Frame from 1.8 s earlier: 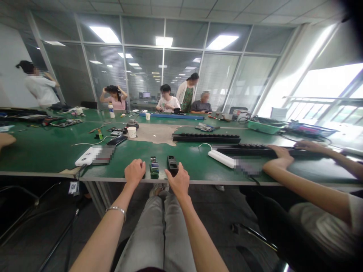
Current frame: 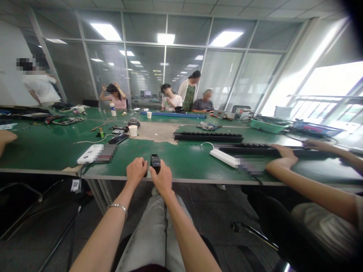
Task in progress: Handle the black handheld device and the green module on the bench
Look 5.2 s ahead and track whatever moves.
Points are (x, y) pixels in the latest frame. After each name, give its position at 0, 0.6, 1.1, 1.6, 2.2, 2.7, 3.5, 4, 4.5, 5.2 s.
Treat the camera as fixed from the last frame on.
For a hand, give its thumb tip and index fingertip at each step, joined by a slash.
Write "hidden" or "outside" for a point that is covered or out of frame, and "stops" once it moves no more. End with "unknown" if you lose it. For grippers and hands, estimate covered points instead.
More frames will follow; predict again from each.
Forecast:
black handheld device casing: (155, 162) (156, 163) (156, 163) (161, 155) (170, 164) (172, 164) (163, 159) (155, 159) (153, 161) (154, 163)
right hand: (152, 168)/(161, 160) (153, 168)/(159, 163) (153, 168)/(159, 163) (158, 159)/(167, 154) (168, 167)/(174, 163) (167, 168)/(180, 162) (160, 161)/(168, 159) (151, 162)/(163, 155) (151, 165)/(159, 161) (151, 168)/(158, 165)

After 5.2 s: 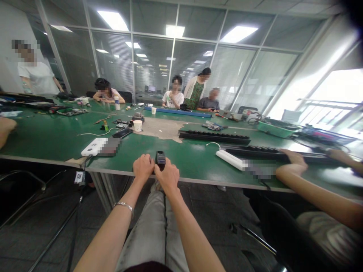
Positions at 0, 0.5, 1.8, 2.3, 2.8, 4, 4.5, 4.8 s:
black handheld device casing: (161, 160) (161, 159) (174, 161) (170, 152) (161, 156) (161, 159) (174, 159) (174, 160)
right hand: (158, 165)/(165, 162) (157, 163)/(165, 162) (172, 164)/(183, 158) (168, 154)/(175, 153) (158, 159)/(165, 160) (158, 162)/(165, 163) (173, 160)/(179, 159) (172, 164)/(180, 162)

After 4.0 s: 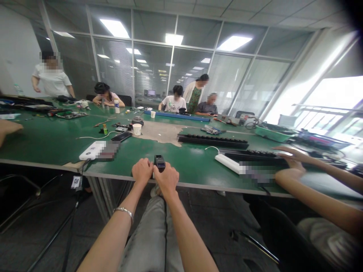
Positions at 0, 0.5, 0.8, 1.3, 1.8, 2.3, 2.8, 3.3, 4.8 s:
black handheld device casing: (160, 163) (173, 163) (174, 164) (175, 165) (162, 159) (159, 163) (160, 163) (171, 154) (166, 157)
right hand: (157, 166)/(164, 167) (172, 164)/(178, 163) (171, 168)/(179, 166) (175, 166)/(180, 164) (159, 160)/(165, 162) (155, 168)/(167, 161) (157, 167)/(164, 165) (169, 156)/(176, 152) (164, 158)/(169, 158)

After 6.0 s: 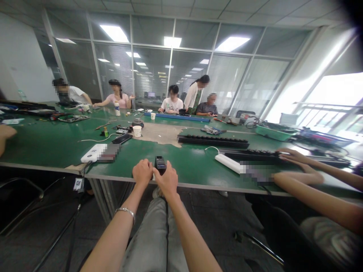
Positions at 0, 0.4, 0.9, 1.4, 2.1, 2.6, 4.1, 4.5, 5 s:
black handheld device casing: (161, 165) (160, 165) (171, 156) (179, 167) (180, 167) (174, 160) (162, 164) (173, 155) (180, 167)
right hand: (156, 169)/(167, 162) (158, 169)/(163, 169) (168, 159)/(173, 156) (177, 170)/(181, 167) (175, 172)/(189, 164) (172, 164)/(176, 160) (158, 167)/(163, 168) (171, 158)/(174, 156) (177, 171)/(181, 170)

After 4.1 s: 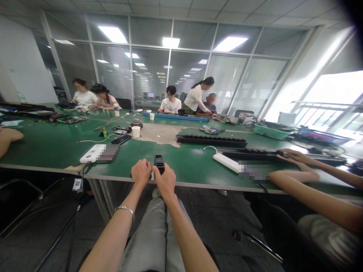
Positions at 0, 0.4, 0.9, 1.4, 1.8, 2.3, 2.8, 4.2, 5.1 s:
black handheld device casing: (159, 164) (171, 155) (178, 167) (177, 167) (167, 159) (161, 160) (159, 165) (168, 154) (174, 167)
right hand: (156, 167)/(161, 168) (168, 157)/(172, 156) (175, 170)/(179, 169) (175, 173)/(181, 167) (165, 161)/(170, 160) (157, 162)/(163, 163) (157, 169)/(163, 167) (167, 158)/(173, 153) (172, 173)/(180, 166)

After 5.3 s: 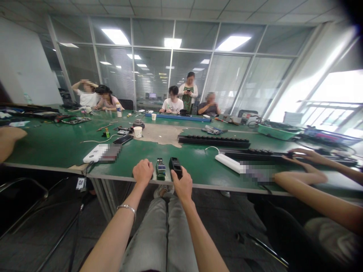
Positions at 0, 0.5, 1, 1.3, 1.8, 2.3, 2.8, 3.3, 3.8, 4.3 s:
black handheld device casing: (176, 167) (163, 160) (161, 161) (161, 162) (161, 162) (161, 165) (160, 165) (176, 164) stops
right hand: (174, 170)/(180, 166) (161, 164)/(166, 161) (158, 164)/(165, 163) (158, 165)/(165, 163) (158, 167)/(165, 166) (158, 169)/(163, 166) (158, 168)/(162, 165) (174, 167)/(180, 163) (172, 171)/(185, 165) (175, 168)/(180, 164)

